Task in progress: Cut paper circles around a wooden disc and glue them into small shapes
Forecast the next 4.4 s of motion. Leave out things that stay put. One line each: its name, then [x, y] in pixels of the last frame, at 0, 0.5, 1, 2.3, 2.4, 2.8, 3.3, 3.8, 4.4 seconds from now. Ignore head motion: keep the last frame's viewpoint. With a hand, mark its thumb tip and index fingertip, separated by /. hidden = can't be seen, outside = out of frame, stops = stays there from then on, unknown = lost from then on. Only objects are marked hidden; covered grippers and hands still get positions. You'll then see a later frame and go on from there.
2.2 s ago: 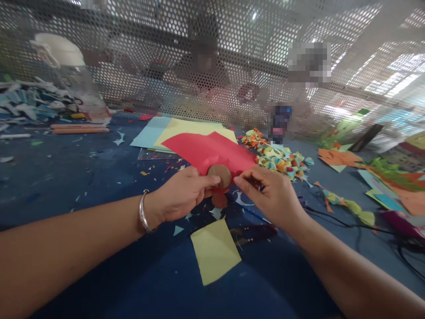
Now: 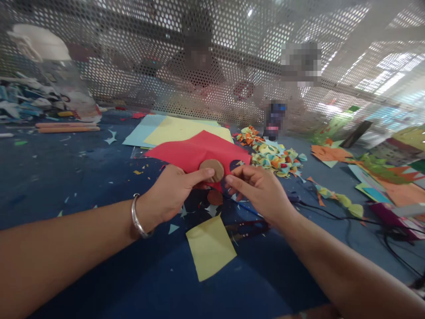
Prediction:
larger wooden disc: [211, 171] [204, 166] [205, 166] [206, 168] [205, 168] [202, 171] [202, 173] [205, 172] [206, 163]
small dark-handled snips: [248, 229] [248, 229] [248, 229] [263, 232] [258, 232] [249, 229] [246, 228] [245, 225] [234, 185]
left hand: [218, 170]/[208, 182] [211, 162]/[208, 170] [212, 164]/[209, 172] [212, 166]/[209, 170] [212, 166]/[208, 171] [208, 169]/[204, 174] [207, 170]/[204, 175] [212, 170]/[210, 175] [219, 165]/[210, 171]
right hand: [226, 177]/[229, 184] [274, 207]/[271, 209] [286, 213]/[279, 211] [265, 232]/[263, 236] [263, 234]/[260, 236] [251, 235]/[245, 222] [246, 235]/[244, 224] [241, 233]/[246, 232] [239, 185]/[241, 208]

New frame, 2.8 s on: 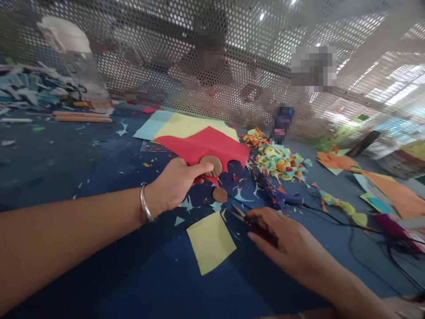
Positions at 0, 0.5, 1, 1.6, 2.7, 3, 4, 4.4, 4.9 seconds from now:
larger wooden disc: [211, 167] [211, 169] [214, 168] [217, 159] [227, 170] [227, 169] [228, 171] stops
small dark-handled snips: [256, 225] [252, 225] [250, 222] [245, 185] [247, 178] stops
left hand: [217, 164]/[213, 170] [216, 166]/[213, 171] [221, 166]/[218, 171] [230, 161]/[220, 167] [237, 172]/[229, 181] [236, 171]/[229, 180] [231, 169]/[227, 180] [234, 170]/[229, 182] [230, 170]/[229, 181]
right hand: [255, 232]/[249, 219] [250, 232]/[248, 222] [245, 230]/[250, 229] [247, 182]/[248, 205] [248, 180]/[249, 205] [249, 180]/[248, 204] [253, 182]/[256, 208] stops

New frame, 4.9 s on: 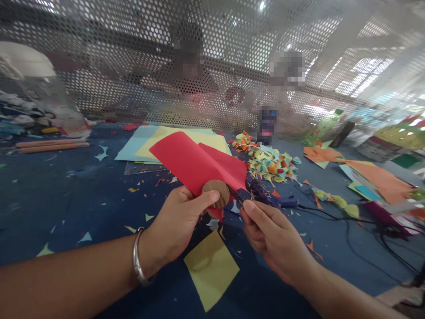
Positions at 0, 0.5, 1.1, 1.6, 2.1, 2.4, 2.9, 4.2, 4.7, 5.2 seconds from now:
large red paper sheet: [197, 164] [198, 165] [198, 164] [202, 167] [202, 163] [204, 161] [206, 155] [224, 170] stops
small dark-handled snips: [240, 200] [240, 201] [240, 201] [239, 201] [233, 195] [235, 193] [237, 190] [243, 190] stops
left hand: [221, 191]/[221, 203] [223, 192]/[220, 203] [224, 195]/[218, 207] [227, 199]/[223, 198] [223, 195]/[218, 194] [226, 196]/[219, 195] [223, 194]/[215, 202] [231, 201]/[226, 202] [231, 198]/[228, 195] [231, 201]/[229, 194]
right hand: [244, 200]/[251, 225] [244, 202]/[250, 224] [243, 200]/[249, 223] [241, 201]/[248, 223] [236, 195]/[244, 217] [238, 193]/[248, 216] [240, 191]/[252, 210] [248, 192]/[264, 209] stops

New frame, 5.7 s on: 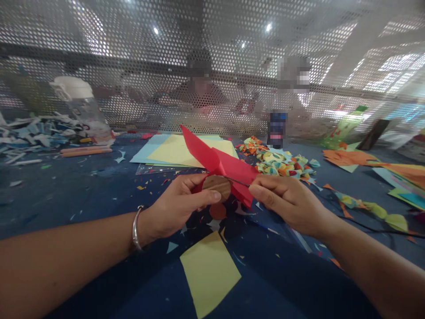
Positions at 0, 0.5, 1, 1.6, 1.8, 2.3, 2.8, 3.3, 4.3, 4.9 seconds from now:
large red paper sheet: [218, 161] [217, 165] [219, 166] [218, 170] [218, 172] [217, 174] [214, 174] [206, 168] [207, 172] [207, 172]
larger wooden disc: [216, 189] [216, 192] [217, 195] [219, 200] [219, 202] [218, 207] [221, 212] [227, 199] [220, 190] [220, 190]
small dark-handled snips: [245, 184] [245, 188] [245, 190] [244, 193] [244, 195] [243, 198] [246, 192] [249, 188] [249, 182] [245, 186]
left hand: [225, 196]/[229, 188] [225, 199]/[231, 193] [225, 205]/[233, 199] [223, 208]/[225, 211] [222, 212]/[230, 210] [220, 220]/[226, 220] [223, 224]/[207, 219] [233, 200]/[226, 209] [228, 191]/[225, 199] [226, 191]/[230, 194]
right hand: [247, 187]/[265, 206] [248, 190]/[265, 207] [248, 194]/[264, 209] [246, 197]/[262, 212] [247, 198]/[264, 213] [245, 202]/[259, 215] [236, 202]/[250, 210] [235, 196]/[242, 200] [252, 185]/[254, 198] [248, 190]/[253, 205]

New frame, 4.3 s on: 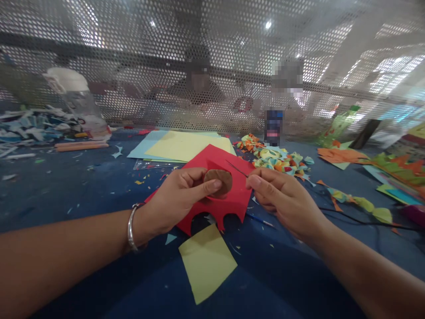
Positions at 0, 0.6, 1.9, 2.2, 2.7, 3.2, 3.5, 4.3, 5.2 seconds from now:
larger wooden disc: [218, 183] [218, 183] [221, 186] [220, 185] [221, 189] [222, 191] [221, 192] [226, 198] [220, 194]
small dark-handled snips: [246, 175] [242, 179] [244, 184] [244, 182] [245, 186] [244, 186] [243, 186] [244, 192] [242, 186]
left hand: [226, 183]/[222, 192] [224, 184]/[227, 187] [227, 189]/[229, 196] [226, 189]/[225, 198] [227, 193]/[220, 200] [226, 193]/[215, 205] [227, 196]/[209, 209] [231, 201]/[228, 202] [229, 195]/[228, 202]
right hand: [249, 178]/[251, 191] [245, 183]/[249, 197] [247, 186]/[254, 203] [247, 187]/[258, 203] [248, 188]/[258, 205] [247, 188]/[258, 205] [247, 188]/[257, 206] [228, 204]/[239, 205] [239, 192]/[247, 202]

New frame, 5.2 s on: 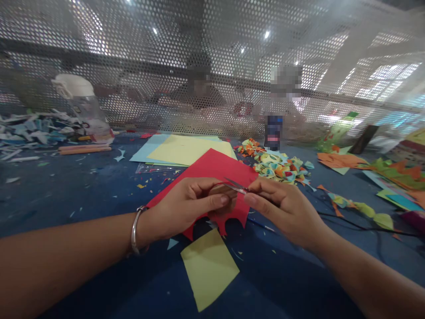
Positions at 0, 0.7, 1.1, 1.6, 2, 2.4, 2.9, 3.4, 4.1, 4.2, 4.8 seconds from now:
large red paper sheet: [209, 171] [209, 171] [209, 171] [209, 171] [209, 171] [206, 191] [208, 165] [196, 159] [180, 151] [183, 153] [184, 151]
larger wooden disc: [222, 198] [223, 200] [223, 196] [243, 241] [221, 255] [214, 250] stops
small dark-handled snips: [244, 191] [247, 185] [248, 179] [245, 185] [244, 186] [250, 187] [249, 186] [252, 184] [257, 192] [258, 194] [262, 205]
left hand: [232, 200]/[230, 207] [233, 201]/[230, 209] [232, 195]/[226, 203] [247, 235]/[210, 248] [231, 251]/[202, 267] [195, 177]/[189, 165] [189, 159]/[188, 152] unknown
right hand: [242, 197]/[249, 207] [248, 189]/[256, 206] [250, 184]/[254, 198] [245, 189]/[255, 202] [243, 192]/[255, 201] [242, 190]/[253, 199] [243, 190]/[256, 198] [246, 188]/[258, 196] [243, 195]/[258, 201] [243, 199]/[258, 203] [262, 209]/[279, 212]

